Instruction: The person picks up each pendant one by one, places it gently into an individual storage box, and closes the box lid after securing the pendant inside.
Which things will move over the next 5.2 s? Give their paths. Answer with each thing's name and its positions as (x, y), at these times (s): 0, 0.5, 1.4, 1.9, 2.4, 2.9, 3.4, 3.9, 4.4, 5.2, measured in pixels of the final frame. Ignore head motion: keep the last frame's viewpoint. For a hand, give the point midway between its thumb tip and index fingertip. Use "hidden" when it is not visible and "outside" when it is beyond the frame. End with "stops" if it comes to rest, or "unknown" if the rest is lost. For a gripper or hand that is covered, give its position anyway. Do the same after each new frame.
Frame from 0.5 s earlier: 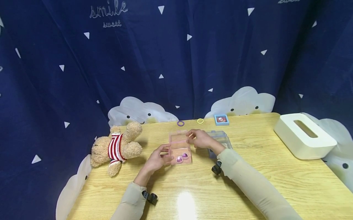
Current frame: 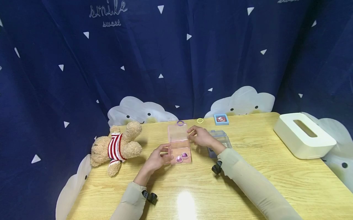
left hand: (173, 151) (173, 151) (172, 152) (171, 151) (171, 150) (171, 150) (170, 147) (172, 142) (185, 142) (207, 145)
right hand: (189, 135) (189, 135) (190, 140) (189, 144) (189, 146) (189, 146) (192, 141) (201, 135) (213, 131) (224, 130)

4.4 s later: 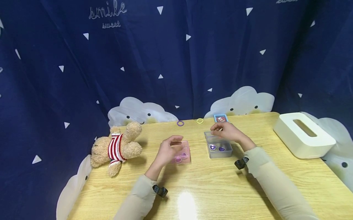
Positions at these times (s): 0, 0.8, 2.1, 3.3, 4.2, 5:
left hand: (185, 142) (207, 145) (213, 147) stops
right hand: (213, 131) (224, 130) (226, 131) (229, 130) (230, 139) (230, 141)

